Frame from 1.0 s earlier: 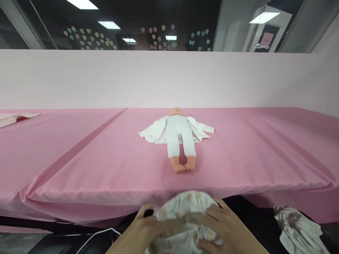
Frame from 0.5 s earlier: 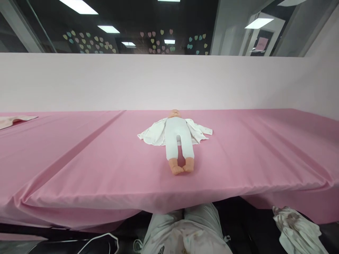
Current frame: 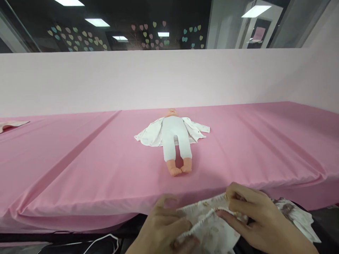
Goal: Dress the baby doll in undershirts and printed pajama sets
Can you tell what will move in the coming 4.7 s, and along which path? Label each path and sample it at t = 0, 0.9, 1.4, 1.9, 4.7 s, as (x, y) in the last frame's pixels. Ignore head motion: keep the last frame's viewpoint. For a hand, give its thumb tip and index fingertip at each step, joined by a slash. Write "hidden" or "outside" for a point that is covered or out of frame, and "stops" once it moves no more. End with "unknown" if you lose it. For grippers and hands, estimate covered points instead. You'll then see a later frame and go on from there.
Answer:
pastel printed pajama pants: (209, 224) (204, 236) (262, 239) outside hidden
left hand: (189, 229)/(186, 240) outside/(192, 232) unknown
right hand: (220, 211)/(232, 222) (218, 235)/(218, 230) (292, 230)/(296, 218) outside/(213, 239) (179, 124)/(181, 120)

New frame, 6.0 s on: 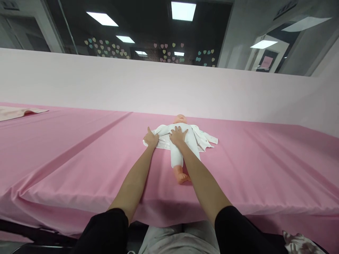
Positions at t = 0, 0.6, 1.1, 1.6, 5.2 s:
pastel printed pajama top: (164, 137) (197, 137) (197, 137) (198, 137) (182, 142)
left hand: (156, 135)/(148, 127) (158, 140)/(153, 132) (159, 140)/(152, 131) (160, 139)/(158, 134) unknown
right hand: (171, 133)/(171, 131) (162, 136)/(160, 133) (162, 138)/(160, 133) (163, 133)/(160, 129) (198, 139)/(202, 136)

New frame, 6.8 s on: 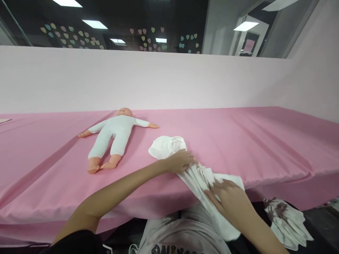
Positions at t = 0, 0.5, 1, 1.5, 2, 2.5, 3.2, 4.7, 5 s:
pastel printed pajama top: (199, 178) (180, 170) (183, 196) (179, 221) (175, 244) outside outside (186, 224) (185, 229)
left hand: (185, 164)/(195, 163) (187, 200)/(193, 201) (181, 249)/(203, 244) (162, 237)/(174, 231) outside unknown
right hand: (206, 188)/(213, 197) (195, 197)/(195, 201) (202, 235)/(194, 225) outside/(185, 238) outside outside (220, 209)/(208, 217) (206, 181)/(223, 187) (205, 188)/(227, 187)

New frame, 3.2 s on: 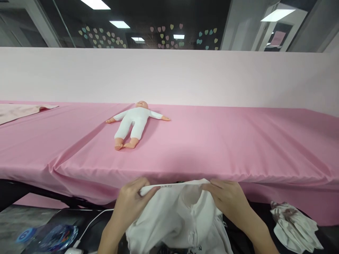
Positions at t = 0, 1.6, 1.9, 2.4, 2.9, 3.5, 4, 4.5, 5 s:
pastel printed pajama top: (175, 212) (187, 187) (186, 187) (183, 193) (183, 194) (192, 183) (175, 206) (162, 212) (164, 213)
left hand: (157, 186)/(147, 194) (144, 180)/(156, 172) (152, 174)/(154, 175) (157, 170)/(154, 175) (183, 186)/(175, 193) (180, 205)/(183, 185) (182, 204)/(175, 204) (164, 197)/(161, 205) (162, 202)/(161, 204)
right hand: (217, 185)/(206, 190) (207, 160)/(222, 166) (204, 162)/(225, 166) (208, 161)/(224, 171) (187, 199)/(183, 198) (192, 194)/(198, 180) (190, 195)/(192, 178) (170, 217)/(167, 205) (184, 202)/(181, 198)

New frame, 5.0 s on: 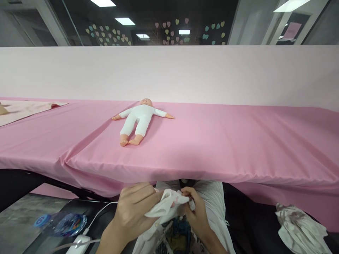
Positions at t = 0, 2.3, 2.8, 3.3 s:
pastel printed pajama top: (167, 208) (196, 237) (193, 226) (260, 221)
left hand: (165, 197)/(165, 199) (200, 253)/(208, 234) (189, 229)/(201, 211) (201, 249)/(208, 230)

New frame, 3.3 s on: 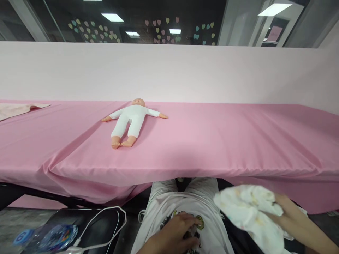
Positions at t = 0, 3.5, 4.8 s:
left hand: (198, 245)/(204, 226) (195, 214)/(198, 216) (196, 212)/(196, 214)

